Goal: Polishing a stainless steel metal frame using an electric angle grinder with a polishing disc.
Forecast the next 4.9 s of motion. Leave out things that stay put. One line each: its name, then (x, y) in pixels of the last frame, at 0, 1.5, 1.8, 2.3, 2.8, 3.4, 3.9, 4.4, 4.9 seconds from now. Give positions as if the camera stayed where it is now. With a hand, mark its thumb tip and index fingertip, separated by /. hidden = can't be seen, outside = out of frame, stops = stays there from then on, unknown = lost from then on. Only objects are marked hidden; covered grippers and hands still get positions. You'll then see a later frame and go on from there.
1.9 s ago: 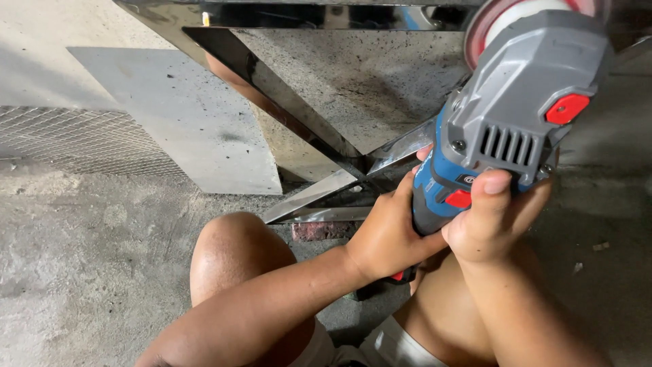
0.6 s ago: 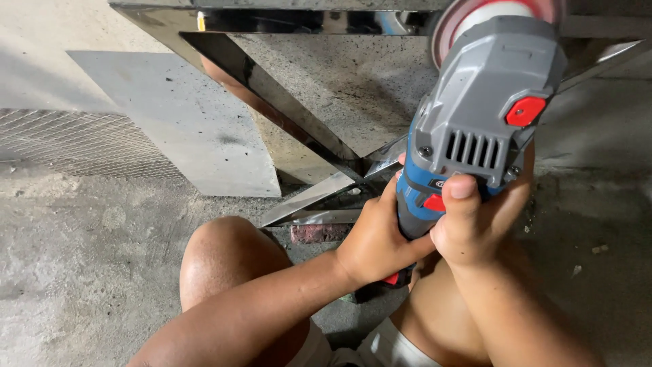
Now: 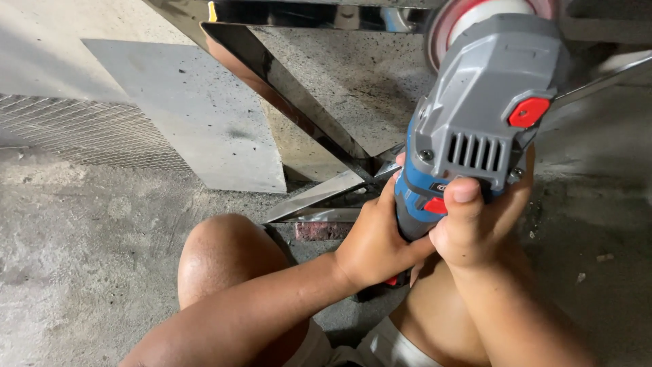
blue and gray angle grinder: (472, 143) (537, 148) (545, 149) (497, 142) (489, 142) (467, 144) (485, 145) (500, 147) (561, 149)
left hand: (441, 236)/(416, 172) (471, 245)/(453, 181) (473, 247)/(458, 191) (453, 237)/(429, 171) (444, 239)/(425, 177) (440, 235)/(419, 174) (448, 240)/(426, 180) (454, 241)/(432, 173) (482, 246)/(466, 195)
right hand: (455, 183)/(460, 123) (536, 186)/(496, 152) (544, 182)/(506, 156) (484, 180)/(451, 149) (473, 180)/(447, 145) (452, 181)/(475, 116) (476, 180)/(497, 117) (500, 183)/(513, 116) (571, 182)/(541, 142)

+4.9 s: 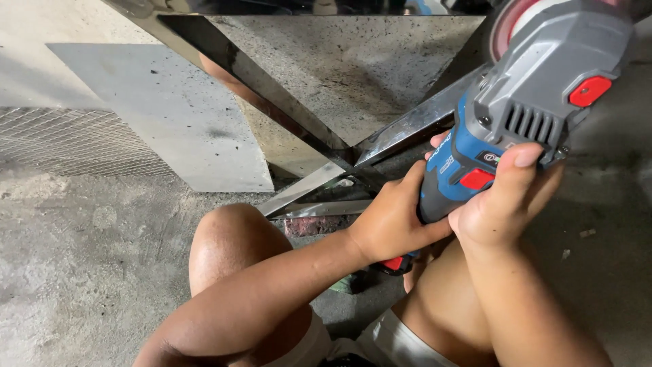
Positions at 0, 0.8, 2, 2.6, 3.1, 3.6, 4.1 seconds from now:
blue and gray angle grinder: (520, 120) (511, 143) (463, 240) (622, 147) (535, 128) (503, 128) (461, 127)
left hand: (455, 222)/(439, 175) (441, 250)/(425, 195) (421, 336)/(429, 307) (526, 259)/(513, 187) (473, 215)/(470, 186) (448, 206)/(450, 184) (434, 196)/(438, 194)
right hand: (523, 148)/(500, 115) (524, 182)/(455, 142) (409, 274)/(421, 238) (520, 174)/outside (458, 158)/(650, 86) (427, 150)/(592, 95) (393, 156)/(542, 94)

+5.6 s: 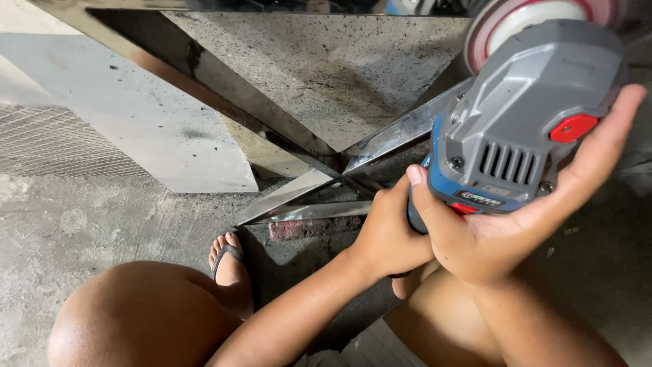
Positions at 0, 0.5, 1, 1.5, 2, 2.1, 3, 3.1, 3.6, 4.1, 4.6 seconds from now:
blue and gray angle grinder: (511, 141) (460, 141) (407, 144) (473, 141) (576, 142) (588, 143) (558, 148) (549, 147) (507, 139) (474, 139) (511, 142)
left hand: (444, 225)/(436, 192) (422, 215)/(422, 203) (409, 187)/(426, 156) (426, 198)/(422, 191) (484, 219)/(479, 167) (490, 222)/(483, 182) (479, 229)/(467, 198) (475, 227)/(467, 192) (454, 220)/(454, 189) (432, 218)/(432, 199) (451, 223)/(443, 193)
right hand: (417, 167)/(628, 114) (385, 169)/(566, 103) (341, 183)/(491, 107) (397, 164)/(592, 113) (483, 153)/outside (495, 152)/outside (461, 166)/outside (456, 165)/outside (418, 162)/(627, 101) (385, 178)/(578, 95) (421, 166)/(623, 114)

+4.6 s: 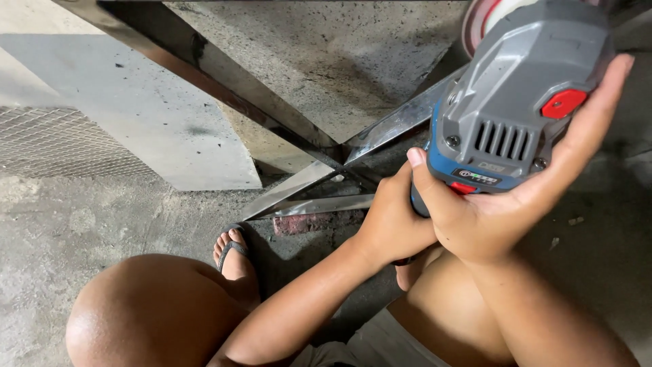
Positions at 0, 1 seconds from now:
blue and gray angle grinder: (507, 120) (476, 120)
left hand: (451, 205)/(443, 177) (434, 201)/(433, 176)
right hand: (419, 147)/(613, 84) (391, 155)/(572, 76)

